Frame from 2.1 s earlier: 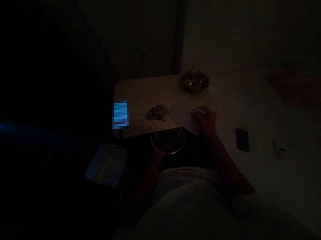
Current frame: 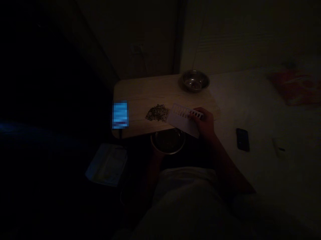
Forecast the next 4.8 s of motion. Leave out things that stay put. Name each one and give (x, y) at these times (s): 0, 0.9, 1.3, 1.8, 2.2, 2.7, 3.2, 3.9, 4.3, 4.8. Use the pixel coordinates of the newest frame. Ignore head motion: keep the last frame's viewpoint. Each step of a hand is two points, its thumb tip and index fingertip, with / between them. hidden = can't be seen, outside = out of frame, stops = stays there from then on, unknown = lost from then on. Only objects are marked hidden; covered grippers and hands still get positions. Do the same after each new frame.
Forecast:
right hand: (190, 115)/(191, 114) (188, 116)/(190, 116) (191, 114)/(193, 114) (189, 114)/(191, 113) (189, 115)/(190, 114) (189, 116)/(191, 115) (187, 117)/(189, 116) (186, 116)/(189, 116) (185, 117)/(187, 116) (184, 120)/(187, 119)

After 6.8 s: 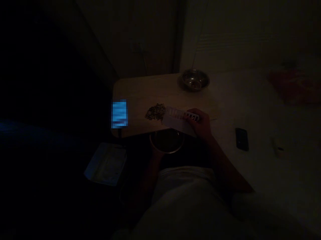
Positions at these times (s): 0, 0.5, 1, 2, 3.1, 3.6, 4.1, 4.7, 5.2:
white slotted plastic scraper: (180, 121) (182, 123) (186, 118) (182, 119) (183, 117) (189, 117) (185, 115) (187, 110) (179, 112)
right hand: (184, 117)/(185, 116) (187, 117)/(189, 117) (193, 114)/(195, 114) (188, 115)/(190, 116) (190, 115)/(192, 116) (195, 115)/(197, 116) (191, 115)/(193, 115) (194, 106)/(196, 108) (185, 109)/(187, 110)

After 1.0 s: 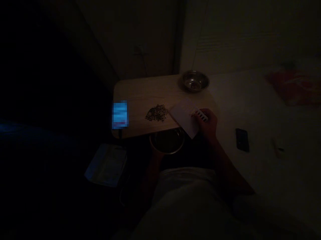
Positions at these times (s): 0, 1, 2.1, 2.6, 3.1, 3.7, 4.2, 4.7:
white slotted plastic scraper: (187, 119) (182, 120) (184, 118) (190, 118) (186, 116) (188, 111) (180, 113) (185, 112)
right hand: (194, 115)/(196, 115) (188, 116)/(191, 117) (191, 116)/(192, 117) (196, 116)/(198, 117) (192, 116)/(194, 116) (195, 108)/(197, 109) (186, 110)/(188, 111) (191, 109)/(193, 109)

